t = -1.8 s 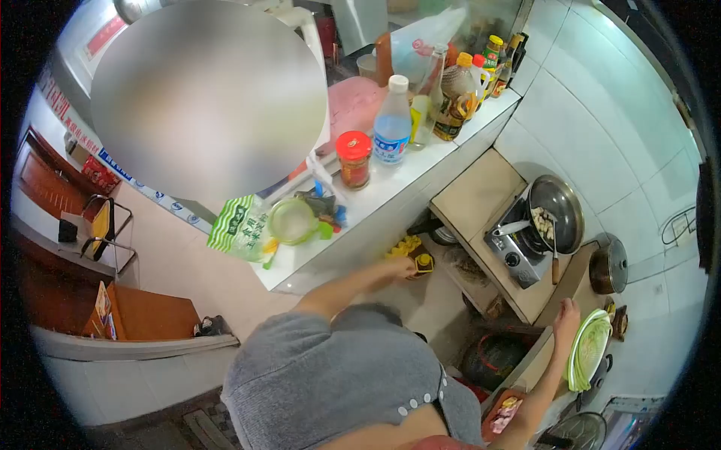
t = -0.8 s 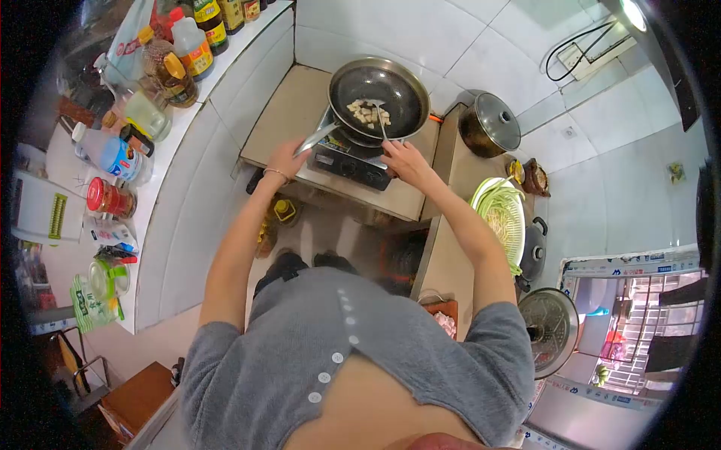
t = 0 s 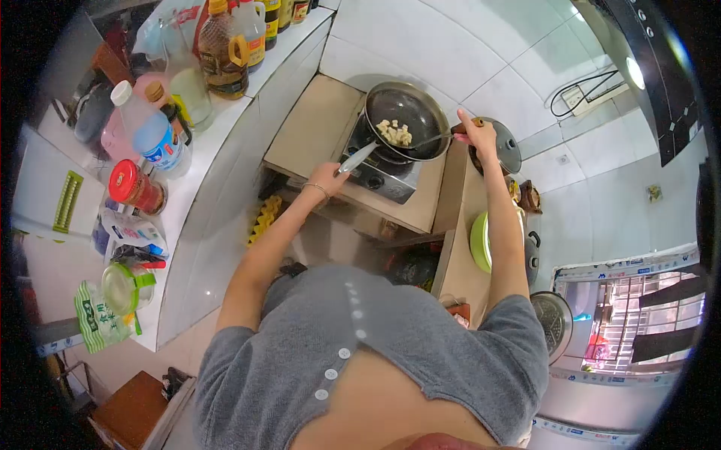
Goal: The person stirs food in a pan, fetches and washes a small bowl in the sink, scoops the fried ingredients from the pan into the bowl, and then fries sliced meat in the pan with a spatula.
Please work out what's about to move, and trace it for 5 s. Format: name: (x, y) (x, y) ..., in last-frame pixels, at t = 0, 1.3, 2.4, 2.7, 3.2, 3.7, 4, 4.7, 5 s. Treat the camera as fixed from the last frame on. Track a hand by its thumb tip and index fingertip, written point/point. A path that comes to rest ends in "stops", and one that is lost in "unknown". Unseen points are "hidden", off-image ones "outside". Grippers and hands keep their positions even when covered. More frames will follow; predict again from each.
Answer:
metal spatula with wooden handle: (437, 137) (449, 121) (433, 124) (429, 124) (431, 138) (432, 127) (456, 148) (426, 113) (425, 118)
left hand: (346, 173)/(343, 169) (342, 194)/(335, 182) (339, 187)/(339, 180) (337, 189)/(338, 179) (341, 174)/(340, 170) (340, 176)/(343, 178) stops
right hand: (462, 112)/(463, 130) (471, 110)/(472, 115) (442, 133)/(438, 124) (440, 140)/(434, 130) (448, 149)/(444, 139) (450, 138)/(444, 127) (485, 155)/(478, 146) (447, 129)/(437, 119) (437, 127)/(431, 117)

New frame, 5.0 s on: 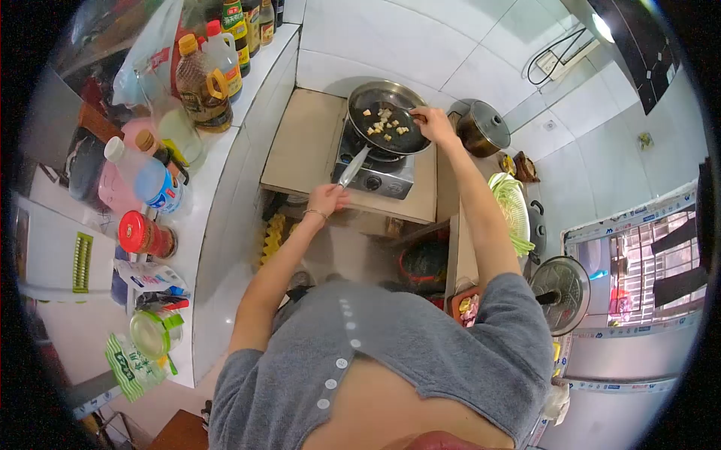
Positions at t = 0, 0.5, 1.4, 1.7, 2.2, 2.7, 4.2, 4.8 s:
steel frying pan: (389, 117) (389, 118) (402, 125) (402, 125) (401, 124) (398, 120) stops
metal spatula with wooden handle: (408, 114) (420, 119) (440, 145) (430, 156) (409, 129) (414, 135) (415, 127) (418, 125)
left hand: (341, 186)/(345, 188) (342, 188)/(347, 191) (354, 208)/(358, 209) (344, 220)/(347, 220) (343, 192)/(347, 192) (348, 190)/(351, 192) (281, 256)/(287, 256) (274, 271)/(278, 271)
right hand: (421, 120)/(414, 111) (432, 119)/(434, 113) (474, 160)/(467, 148) (457, 169)/(450, 159) (418, 144)/(421, 134) (431, 148)/(433, 147) (431, 142)/(435, 137) (432, 139)/(436, 134)

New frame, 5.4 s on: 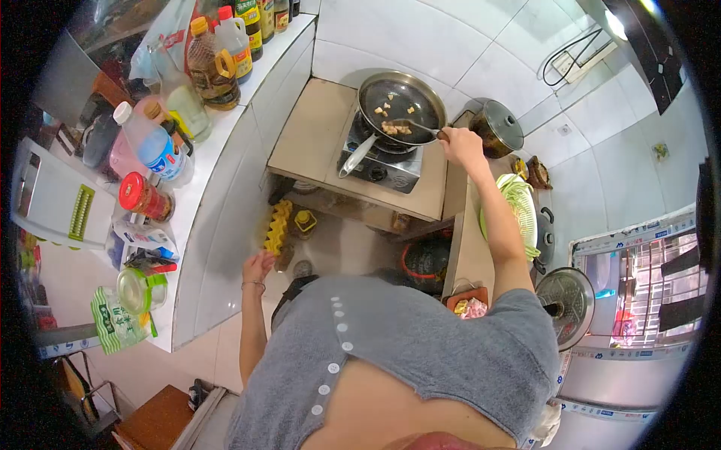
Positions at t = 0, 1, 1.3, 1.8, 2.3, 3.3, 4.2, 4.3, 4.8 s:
metal spatula with wooden handle: (426, 128) (420, 104) (416, 103) (427, 101) (435, 117) (435, 107) (431, 119) stops
left hand: (263, 251)/(267, 251) (258, 253)/(263, 253) (254, 259)/(259, 259) (256, 256)/(260, 256) (341, 166)/(343, 171) (290, 222)/(295, 224) (279, 237)/(283, 240) (276, 241)/(280, 244) (265, 256)/(270, 259)
right hand: (443, 140)/(447, 137) (434, 122)/(438, 113) (436, 117)/(435, 105) (438, 114)/(447, 113) (454, 127)/(463, 132) (449, 122)/(454, 120) (443, 134)/(448, 130) stops

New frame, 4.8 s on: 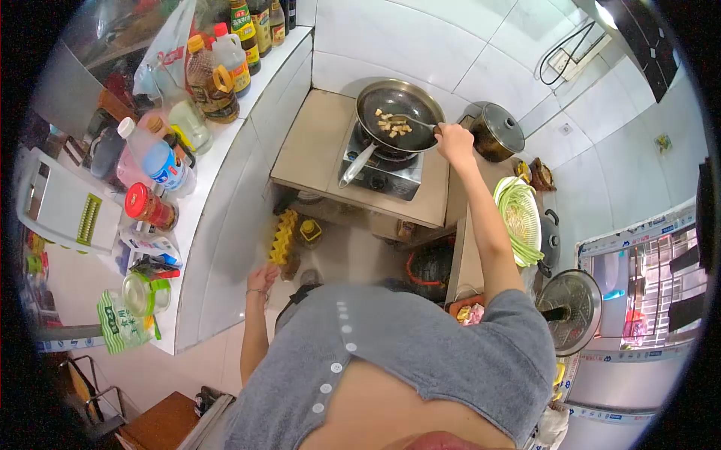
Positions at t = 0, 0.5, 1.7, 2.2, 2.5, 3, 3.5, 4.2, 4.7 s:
metal spatula with wooden handle: (422, 125) (415, 120) (353, 224) hidden hidden hidden hidden hidden hidden
left hand: (267, 264)/(273, 267) (263, 274)/(267, 274) (217, 395)/(219, 388) (137, 391)/(154, 389) (96, 368)/(111, 370) (66, 333)/(68, 331) (43, 256)/(45, 254) (50, 254)/(51, 256) (41, 154)/(43, 154)
right hand: (438, 135)/(443, 131) (423, 129)/(426, 124) (261, 375)/(257, 373) (169, 419)/(168, 413) (121, 392)/(120, 389) unknown

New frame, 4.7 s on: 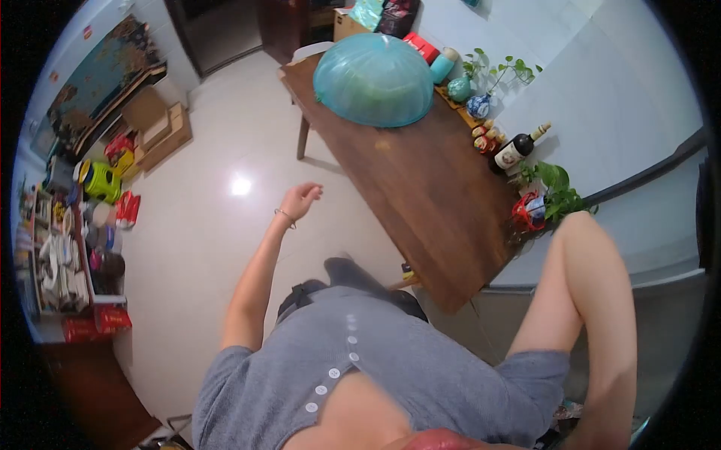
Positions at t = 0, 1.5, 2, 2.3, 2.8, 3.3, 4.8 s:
blue mesh food cover: (374, 80) (302, 34) (341, 32) (373, 50) (377, 79) (377, 79) hidden
small white bowl with yellow flower: hidden (384, 69) (411, 67) (449, 107) (452, 144) (437, 307) outside
left hand: (318, 189)/(320, 189) outside outside (375, 15)/(376, 13) (414, 56)/(427, 52) (437, 298)/(443, 304) outside

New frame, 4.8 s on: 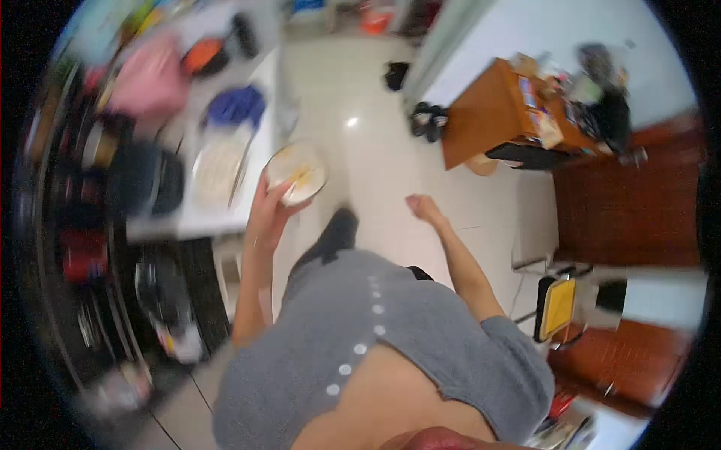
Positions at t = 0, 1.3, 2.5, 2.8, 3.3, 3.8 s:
small white bowl with yellow flower: (296, 173) outside outside outside outside outside
left hand: (287, 184)/(282, 162) outside outside outside outside outside
right hand: (409, 200)/(408, 202) outside outside stops

